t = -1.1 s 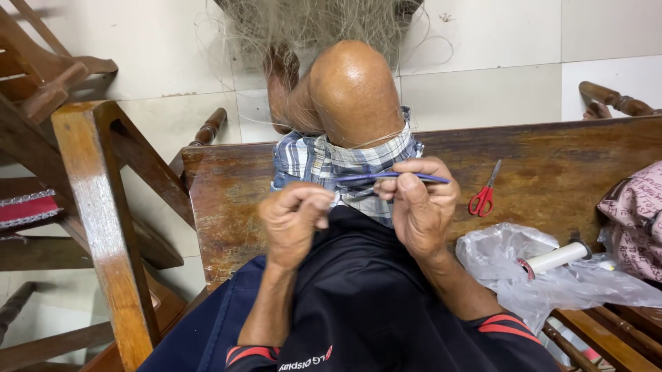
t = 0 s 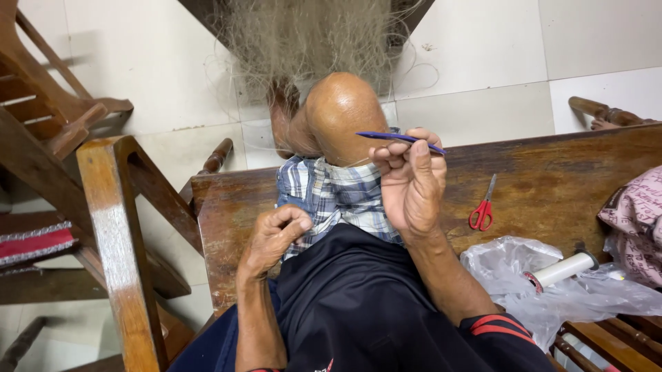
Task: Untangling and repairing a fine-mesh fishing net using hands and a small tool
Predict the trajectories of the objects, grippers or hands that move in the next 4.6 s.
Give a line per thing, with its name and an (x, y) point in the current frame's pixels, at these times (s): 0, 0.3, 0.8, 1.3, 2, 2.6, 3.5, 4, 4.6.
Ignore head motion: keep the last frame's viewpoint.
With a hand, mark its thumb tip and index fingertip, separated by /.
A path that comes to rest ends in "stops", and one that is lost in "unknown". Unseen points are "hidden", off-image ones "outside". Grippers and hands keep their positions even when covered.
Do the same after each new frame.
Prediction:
blue netting needle: (401, 139) (401, 131) (396, 172) (349, 207) (217, 177) (208, 183) (316, 180) (328, 155) (312, 144)
left hand: (309, 223)/(309, 229) (350, 237)/(348, 242) (315, 230)/(318, 222) (351, 220)/(356, 202) (211, 176)/(233, 172) (206, 177)/(216, 175) (318, 176)/(327, 172) (335, 154)/(337, 154) (315, 144)/(320, 143)
right hand: (421, 146)/(413, 134) (416, 136)/(404, 128) (410, 161)/(396, 164) (364, 191)/(353, 201) (353, 220)/(355, 225) (389, 218)/(390, 221) (356, 199)/(358, 203) (363, 180)/(360, 179) (369, 169)/(348, 151)

